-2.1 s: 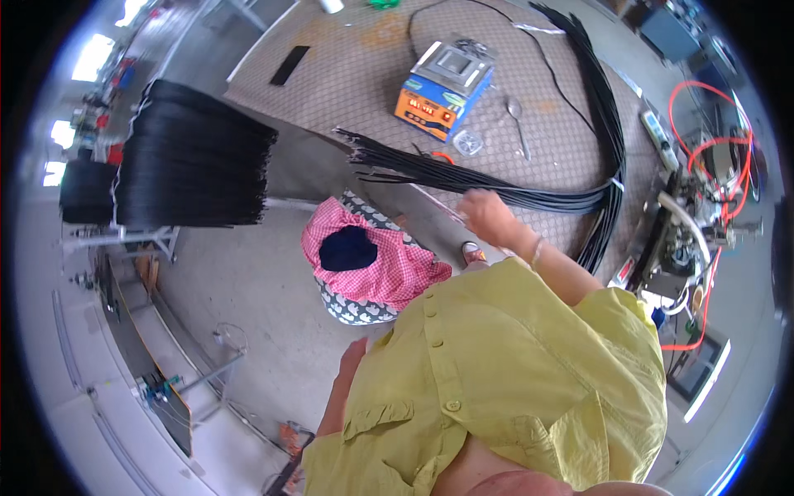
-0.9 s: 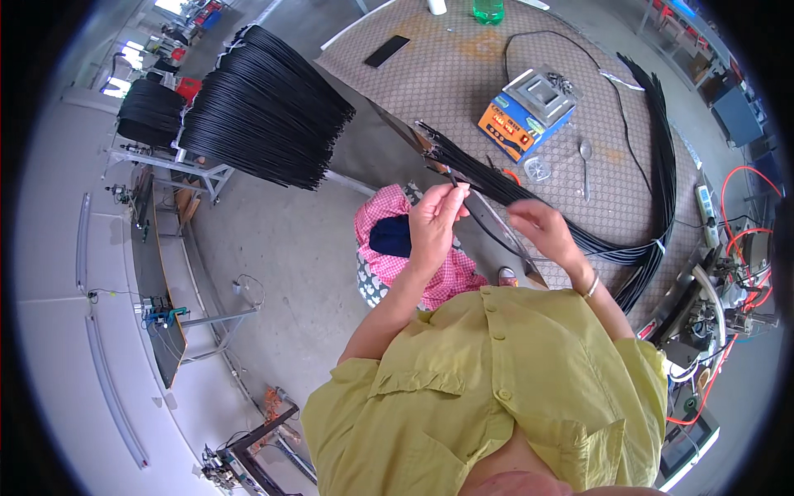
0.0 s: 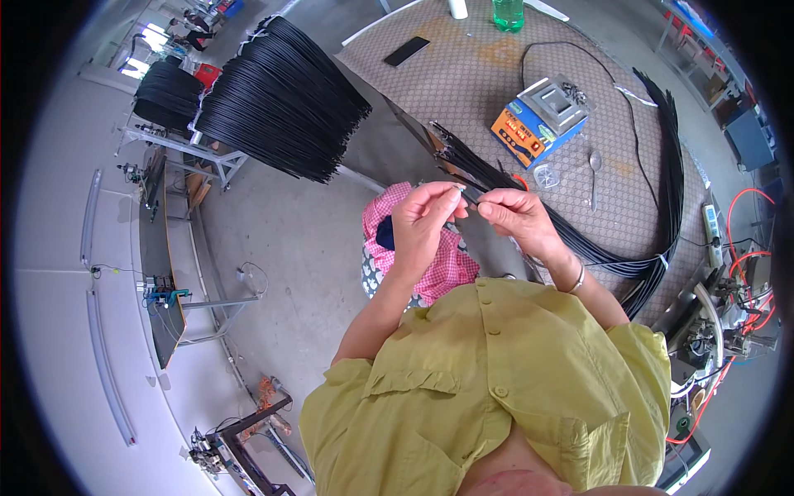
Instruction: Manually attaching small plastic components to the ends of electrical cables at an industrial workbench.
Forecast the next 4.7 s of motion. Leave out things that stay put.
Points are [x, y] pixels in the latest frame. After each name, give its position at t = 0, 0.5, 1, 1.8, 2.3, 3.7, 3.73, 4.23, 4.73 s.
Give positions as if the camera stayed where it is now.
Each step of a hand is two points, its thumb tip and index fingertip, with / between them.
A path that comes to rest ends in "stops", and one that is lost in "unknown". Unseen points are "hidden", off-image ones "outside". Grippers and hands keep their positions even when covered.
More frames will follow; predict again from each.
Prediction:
black electrical cable: [475, 203] [471, 219] [468, 213] [474, 222] [476, 213] [481, 212] [481, 212] [477, 221] [474, 225]
left hand: [454, 192]/[459, 187] [455, 203]/[455, 201] [459, 202]/[462, 196] [449, 197]/[454, 210] [456, 208]/[457, 199] [464, 200]/[468, 194] [465, 200]/[468, 194] [451, 195]/[460, 205] [448, 200]/[460, 212]
right hand: [487, 207]/[478, 208] [481, 223]/[472, 235] [475, 216]/[461, 223] [485, 220]/[476, 235] [479, 221]/[480, 220] [484, 221]/[486, 219] [484, 222]/[486, 219] [480, 230]/[484, 228] [475, 233]/[479, 229]

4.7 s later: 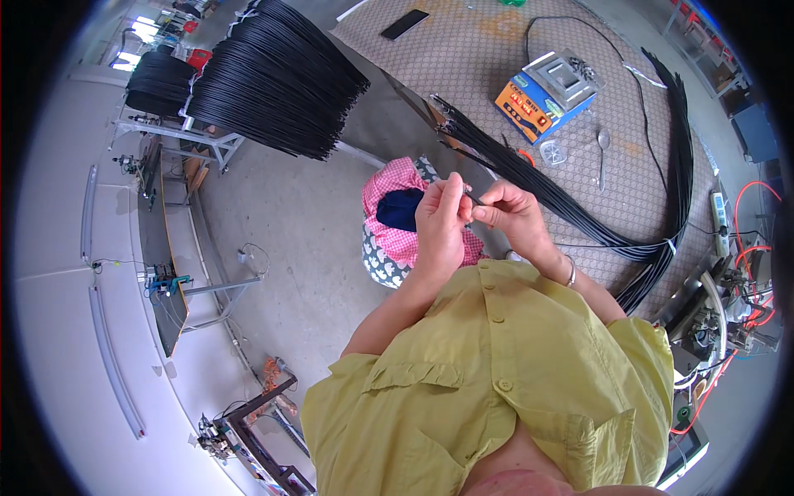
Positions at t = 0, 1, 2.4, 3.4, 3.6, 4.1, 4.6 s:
black electrical cable: [478, 202] [481, 204] [497, 221] [497, 232] [495, 232] [499, 242] [503, 252]
black electrical cable: hidden hidden [508, 193] [505, 215] [516, 224] [530, 178] [534, 234]
left hand: [450, 177]/[463, 190] [464, 201]/[469, 192] [482, 175]/[488, 170] [476, 186]/[480, 178] [469, 181]/[476, 175] [467, 194]/[467, 198] [487, 183]/[490, 181]
right hand: [479, 211]/[484, 207] [472, 214]/[473, 208] [513, 192]/[510, 186] [495, 193]/[487, 189] [504, 188]/[494, 184] [535, 183]/[534, 169] [527, 182]/[521, 188]

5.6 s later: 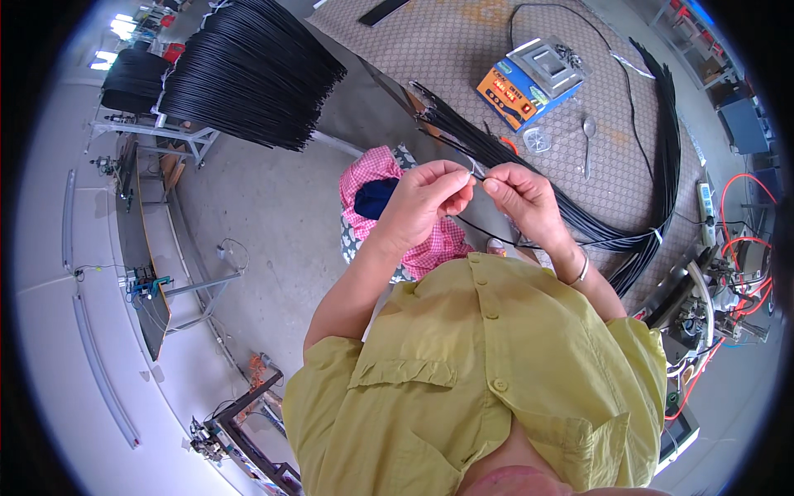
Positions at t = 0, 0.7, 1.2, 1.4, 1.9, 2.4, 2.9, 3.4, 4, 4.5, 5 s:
black electrical cable: [484, 179] [478, 177] [475, 190] [485, 193] [505, 208] [483, 187] [483, 209] [485, 207] [486, 190] stops
left hand: [462, 172]/[469, 180] [448, 167]/[461, 195] [456, 185]/[456, 195] [433, 183]/[433, 195] [468, 184]/[467, 167] [467, 181]/[472, 174] [469, 196]/[470, 194] [468, 196]/[472, 194] [466, 177]/[472, 176] [462, 176]/[472, 169] [472, 182]/[475, 176]
right hand: [490, 184]/[485, 188] [489, 181]/[485, 187] [488, 190]/[484, 202] [499, 179]/[494, 189] [496, 179]/[496, 178] [486, 194]/[490, 191] [490, 217]/[495, 213] [493, 216]/[498, 212] [490, 198]/[495, 196] stops

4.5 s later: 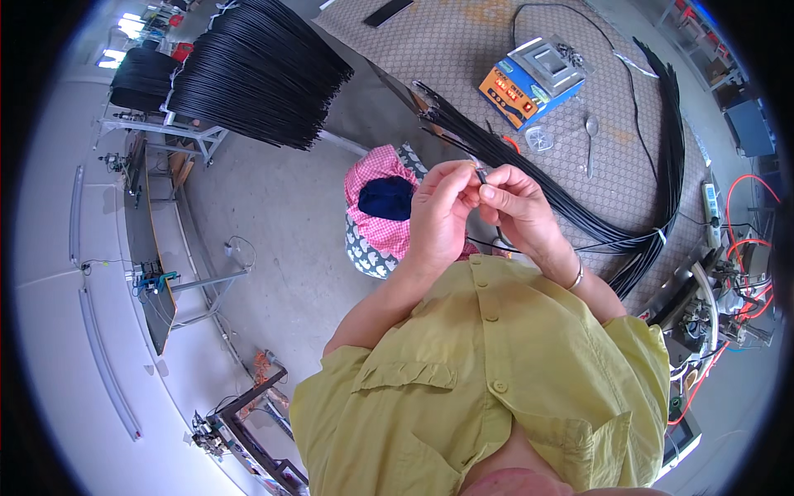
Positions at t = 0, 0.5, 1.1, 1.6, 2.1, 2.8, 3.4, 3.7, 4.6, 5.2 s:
black electrical cable: [483, 181] [483, 187] [482, 187] [482, 188] [482, 186] [480, 186] [480, 182] [485, 186] [485, 200] [480, 207]
left hand: [458, 171]/[468, 165] [467, 177]/[471, 171] [469, 177]/[468, 173] [466, 179]/[471, 173] [467, 175]/[467, 173] [462, 168]/[471, 175] [467, 181]/[475, 171] [463, 187]/[475, 176] [467, 192]/[476, 186] [465, 191]/[468, 192]
right hand: [489, 188]/[490, 188] [492, 192]/[491, 193] [487, 193]/[489, 191] [491, 195]/[493, 196] [487, 194]/[493, 192] [491, 191]/[488, 192] [488, 185]/[482, 184] [492, 189]/[487, 186] [496, 199]/[487, 205] [491, 204]/[488, 212]

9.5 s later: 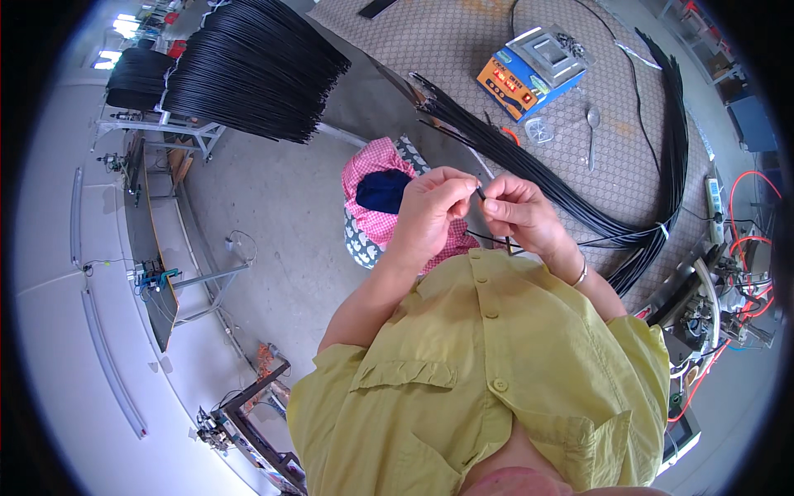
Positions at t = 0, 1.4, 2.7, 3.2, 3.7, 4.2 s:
black electrical cable: [481, 195] [484, 195] [477, 221] stops
black electrical cable: hidden hidden [489, 170] [467, 170] [467, 184] [462, 189]
left hand: [466, 183]/[472, 182] [461, 175]/[470, 188] [471, 142]/[473, 146] [472, 178]/[475, 168] [439, 178]/[455, 161] [437, 189]/[440, 189]
right hand: [490, 201]/[491, 203] [492, 200]/[486, 202] [528, 197]/[531, 191] [478, 187]/[474, 175] [479, 192]/[473, 184] [474, 199]/[470, 189]

